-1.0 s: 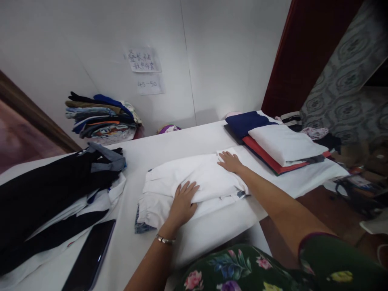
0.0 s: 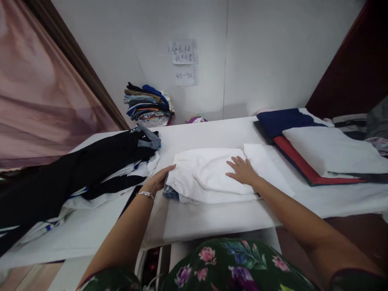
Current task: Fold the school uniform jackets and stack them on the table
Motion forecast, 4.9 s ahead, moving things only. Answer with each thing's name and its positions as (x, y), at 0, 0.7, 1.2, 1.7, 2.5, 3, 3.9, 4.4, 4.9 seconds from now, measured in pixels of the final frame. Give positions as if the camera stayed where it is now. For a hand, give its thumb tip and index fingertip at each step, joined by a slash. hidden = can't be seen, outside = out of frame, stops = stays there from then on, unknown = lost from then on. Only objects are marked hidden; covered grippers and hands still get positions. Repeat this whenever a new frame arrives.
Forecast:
white jacket with blue denim trim: (212, 174) (214, 168) (245, 160) (261, 167) (258, 167) (258, 168) (255, 169) (255, 169) (258, 171)
left hand: (176, 167)/(179, 169) (189, 149)/(192, 150) (263, 136)/(261, 140) (273, 166)/(270, 160) (281, 176)/(279, 167) (276, 164)/(274, 160) (254, 166)/(251, 157) (265, 182)/(260, 168) (234, 162)/(230, 162)
right hand: (227, 174)/(227, 163) (221, 181)/(218, 167) (253, 152)/(238, 150) unknown

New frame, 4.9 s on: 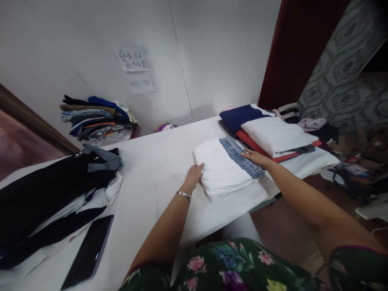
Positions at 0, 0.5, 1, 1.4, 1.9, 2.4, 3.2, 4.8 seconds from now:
white jacket with blue denim trim: (226, 166) (197, 165) (197, 166) (197, 166) (195, 167) (194, 167) (193, 167) (200, 170)
left hand: (204, 162)/(202, 164) (175, 163)/(169, 163) (182, 198)/(178, 194) (173, 202)/(177, 198) (180, 194)/(176, 189) (175, 197)/(176, 190) (177, 194)/(173, 183) unknown
right hand: (240, 153)/(241, 149) (210, 159)/(211, 152) (212, 158)/(217, 152) (213, 158)/(217, 151) (215, 186)/(214, 167) (222, 180)/(213, 168) (212, 181)/(207, 168) (186, 144)/(190, 142)

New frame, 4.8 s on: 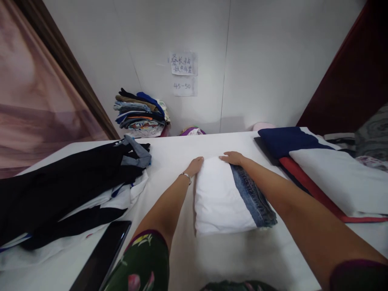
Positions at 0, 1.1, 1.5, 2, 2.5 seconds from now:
right hand: (219, 158)/(223, 156) (223, 161)/(226, 156) (225, 179)/(223, 171) (261, 184)/(259, 180) (259, 184)/(250, 188)

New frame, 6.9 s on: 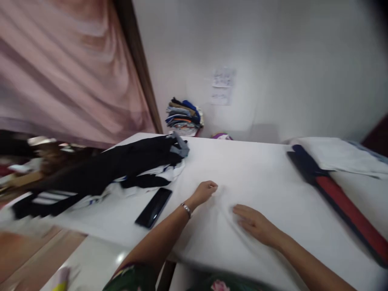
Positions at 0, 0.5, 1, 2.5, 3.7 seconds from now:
black jacket with three white stripes: (109, 167) (109, 167) (104, 169) (264, 202) (246, 212)
left hand: (215, 188)/(217, 189) (165, 163)/(167, 159) (141, 150)/(145, 152) (272, 177)/(270, 169) (179, 169)/(176, 166)
right hand: (239, 222)/(232, 211) (238, 224)/(232, 212) (238, 224)/(232, 212) (308, 188)/(291, 182) (301, 189)/(296, 185)

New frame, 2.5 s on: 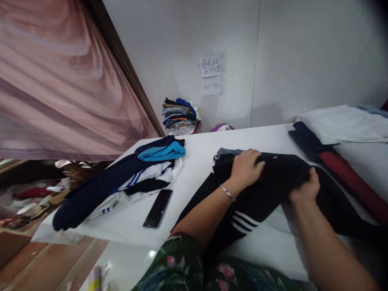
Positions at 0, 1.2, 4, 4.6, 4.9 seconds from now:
black jacket with three white stripes: (261, 190) (246, 202) (254, 159) (244, 196) (246, 198)
left hand: (265, 164)/(264, 156) (177, 170)/(175, 167) (164, 83)/(140, 65) (206, 184)/(205, 177) (189, 197)/(187, 193)
right hand: (308, 168)/(289, 165) (301, 170)/(296, 167) (377, 25)/outside (277, 197)/(272, 184) (312, 226)/(307, 210)

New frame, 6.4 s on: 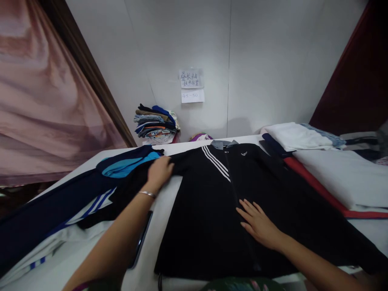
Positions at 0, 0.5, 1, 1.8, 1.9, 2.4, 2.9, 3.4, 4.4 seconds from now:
black jacket with three white stripes: (229, 205) (232, 203) (230, 196) (231, 195) (231, 195) (231, 193) (230, 192) stops
left hand: (170, 165)/(169, 160) (203, 176)/(197, 171) (203, 177)/(197, 171) unknown
right hand: (242, 224)/(235, 210) (245, 160)/(241, 156) (235, 145)/(233, 141) (223, 147)/(223, 147) (220, 146)/(221, 146) (218, 150)/(216, 150) (214, 153)/(213, 152) (226, 152)/(226, 150) (238, 145)/(238, 146)

